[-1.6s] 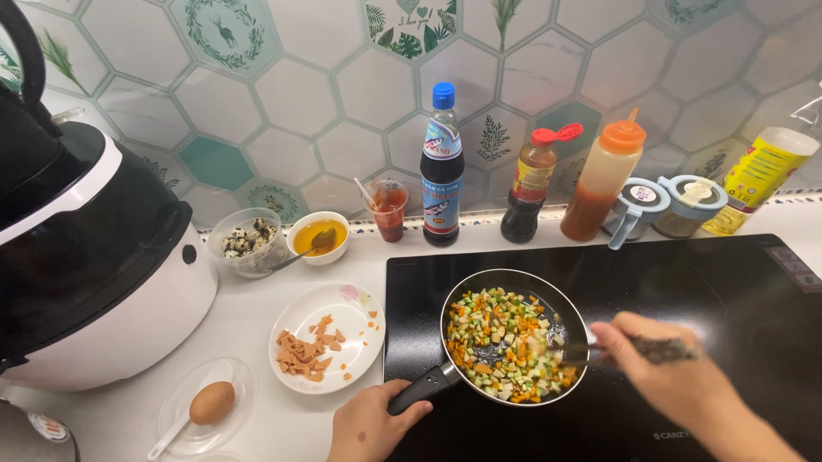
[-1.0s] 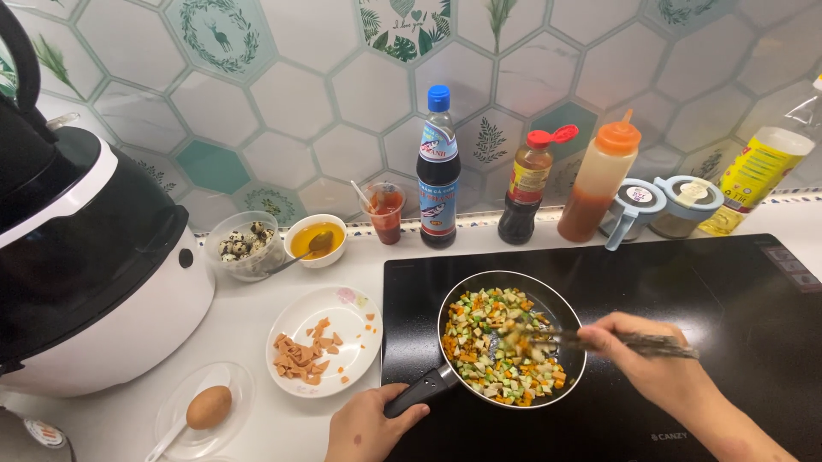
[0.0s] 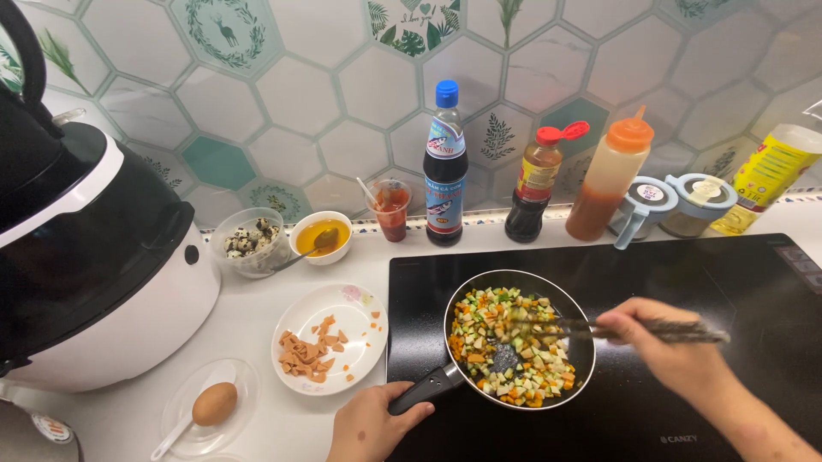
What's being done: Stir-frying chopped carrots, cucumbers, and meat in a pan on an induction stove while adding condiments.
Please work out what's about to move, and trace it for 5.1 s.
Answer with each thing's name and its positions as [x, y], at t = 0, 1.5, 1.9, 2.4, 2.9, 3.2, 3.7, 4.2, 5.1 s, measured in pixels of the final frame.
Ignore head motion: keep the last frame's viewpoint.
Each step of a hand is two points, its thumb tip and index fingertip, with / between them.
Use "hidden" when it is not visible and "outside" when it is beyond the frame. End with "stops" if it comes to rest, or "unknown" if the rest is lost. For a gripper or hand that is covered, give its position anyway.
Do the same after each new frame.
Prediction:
pair of dark chopsticks: [619, 330] [553, 320] [586, 320] [588, 367] [569, 329] [555, 334] [590, 302] [579, 336] [611, 313]
right hand: [610, 321]/[603, 326] [544, 316]/[543, 315] [576, 315]/[569, 312] [578, 354]/[573, 355] [559, 328]/[552, 324] [542, 325]/[540, 332] [564, 296]/[563, 295] [570, 326]/[569, 331] [595, 311]/[593, 311]

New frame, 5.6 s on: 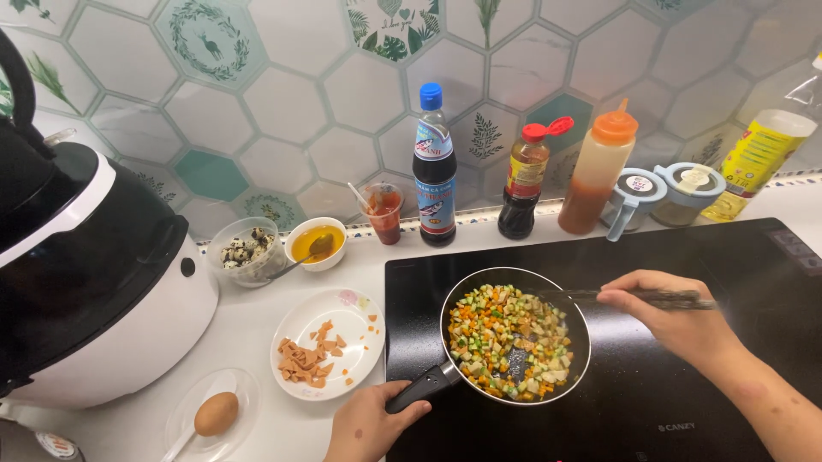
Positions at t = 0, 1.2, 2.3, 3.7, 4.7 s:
pair of dark chopsticks: [627, 298] [584, 337] [549, 330] [584, 370] [587, 301]
right hand: [607, 302]/[606, 297] [582, 336]/[575, 333] [546, 323]/[542, 327] [581, 351]/[571, 358] [574, 300]/[569, 297]

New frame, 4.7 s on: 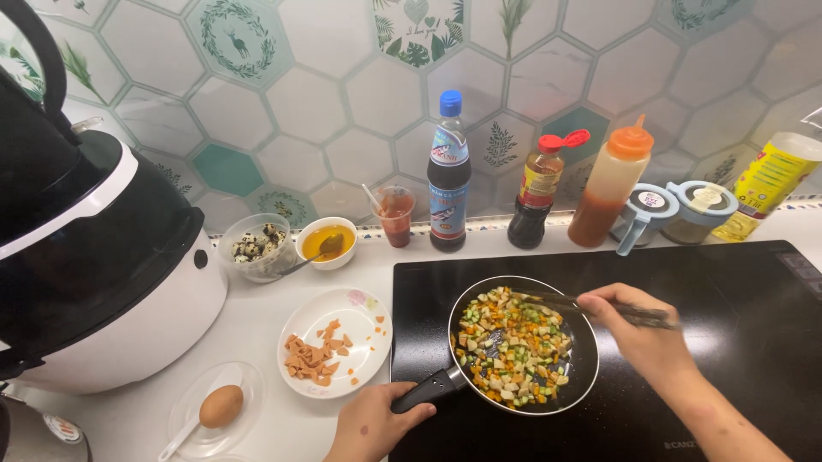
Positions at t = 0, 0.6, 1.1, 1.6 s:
pair of dark chopsticks: [596, 308] [598, 322] [545, 358] [580, 346]
right hand: [583, 306]/[578, 303] [587, 310]/[579, 315] [545, 341]/[538, 349] [574, 338]/[569, 344]

